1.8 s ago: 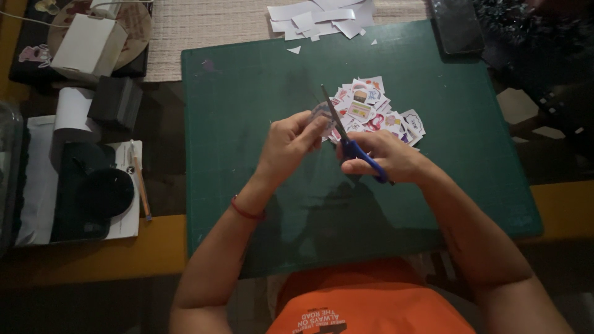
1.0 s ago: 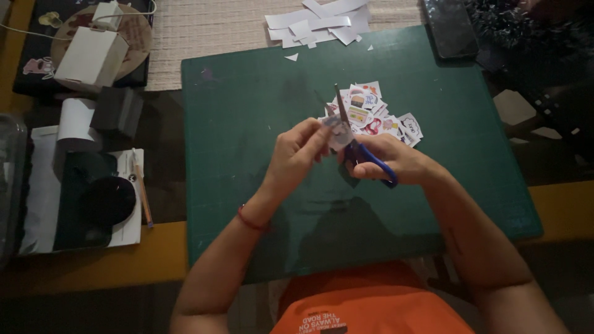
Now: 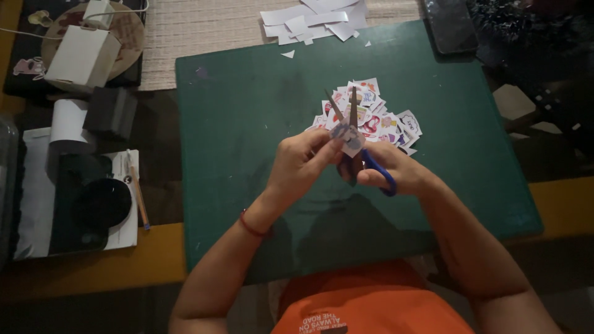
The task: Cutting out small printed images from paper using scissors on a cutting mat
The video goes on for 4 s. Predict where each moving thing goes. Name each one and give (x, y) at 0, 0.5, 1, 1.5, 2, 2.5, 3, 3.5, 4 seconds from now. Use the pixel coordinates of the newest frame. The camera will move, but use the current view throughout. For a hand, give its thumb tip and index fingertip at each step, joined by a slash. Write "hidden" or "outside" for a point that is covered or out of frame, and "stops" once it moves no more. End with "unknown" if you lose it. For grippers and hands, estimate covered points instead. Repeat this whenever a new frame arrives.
blue-handled scissors: (355, 148) (358, 147) (354, 148) (352, 146) (351, 142) (344, 146) (344, 148) stops
small blue-gray printed paper: (348, 139) (347, 139) (347, 140) (345, 136) (338, 131) (319, 126) (320, 127) (311, 120) (312, 124)
left hand: (340, 141)/(337, 152) (338, 141)/(335, 151) (340, 141)/(336, 155) (337, 136)/(334, 154) (331, 134)/(331, 141) (318, 119)/(321, 127) (313, 122)/(320, 128) (318, 124)/(319, 132) (320, 128)/(322, 134)
right hand: (350, 178)/(347, 177) (358, 179)/(351, 177) (351, 181)/(346, 177) (342, 176)/(344, 173) (338, 176)/(344, 170) (337, 180)/(341, 174) (339, 180)/(343, 176) (338, 178)/(341, 173) (334, 181)/(341, 174)

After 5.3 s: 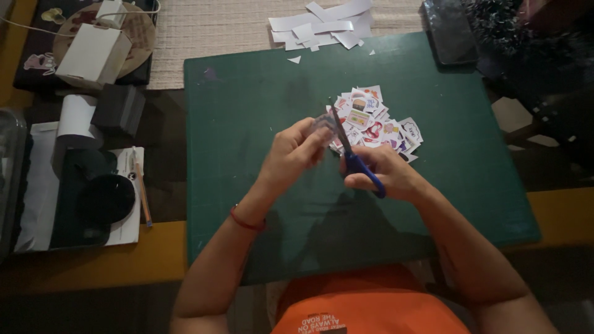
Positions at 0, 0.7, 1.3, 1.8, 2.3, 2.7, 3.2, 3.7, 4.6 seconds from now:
blue-handled scissors: (348, 150) (356, 149) (354, 152) (354, 152) (355, 150) (358, 141) (350, 152) (345, 159) (345, 158)
small blue-gray printed paper: (324, 126) (341, 139) (343, 143) (349, 142) (347, 141) (326, 137) (321, 129) (317, 135) (315, 135)
left hand: (324, 130)/(326, 148) (335, 133)/(339, 158) (337, 137)/(335, 163) (342, 139)/(336, 166) (341, 141)/(336, 167) (319, 133)/(330, 134) (319, 126)/(328, 125) (320, 135)/(322, 134) (320, 133)/(324, 135)
right hand: (342, 181)/(345, 176) (349, 183)/(347, 175) (352, 186)/(349, 184) (347, 182)/(348, 180) (344, 179)/(346, 175) (344, 167)/(349, 167) (341, 180)/(347, 175) (340, 188)/(346, 181) (342, 187)/(348, 181)

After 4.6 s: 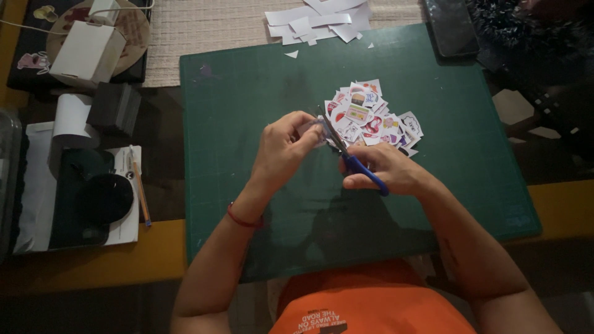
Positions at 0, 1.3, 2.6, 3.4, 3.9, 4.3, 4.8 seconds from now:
blue-handled scissors: (344, 154) (353, 148) (354, 141) (347, 150) stops
small blue-gray printed paper: (314, 131) (340, 141) (332, 125) (320, 123) stops
left hand: (319, 129)/(323, 130) (341, 135)/(345, 145) (332, 129)/(331, 130) (322, 117)/(320, 134) stops
right hand: (342, 184)/(348, 177) (345, 183)/(345, 177) (346, 172)/(347, 167) (341, 182)/(346, 174) stops

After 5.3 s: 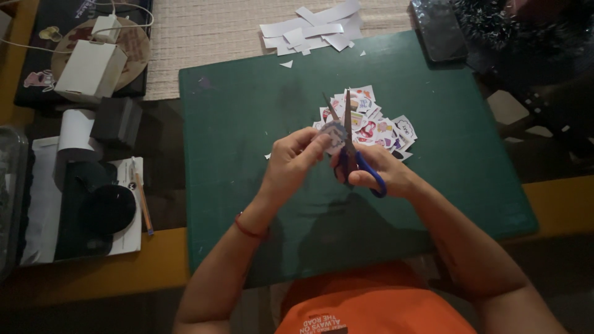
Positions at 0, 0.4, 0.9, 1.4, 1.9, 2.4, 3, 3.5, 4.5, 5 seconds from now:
blue-handled scissors: (350, 148) (350, 148) (346, 148) (340, 157) (340, 157) (339, 156) (347, 149) (349, 149) (345, 147) (342, 153)
small blue-gray printed paper: (334, 135) (332, 137) (324, 133) (314, 131) (315, 133) (315, 133) (329, 137) (333, 138) (320, 126) (315, 127)
left hand: (332, 135)/(333, 150) (329, 136)/(331, 152) (321, 128)/(325, 142) (314, 121)/(317, 137) (315, 123)/(318, 137) (315, 124)/(318, 138) (331, 133)/(330, 149) (331, 134)/(335, 149) (316, 126)/(318, 132) (316, 124)/(317, 133)

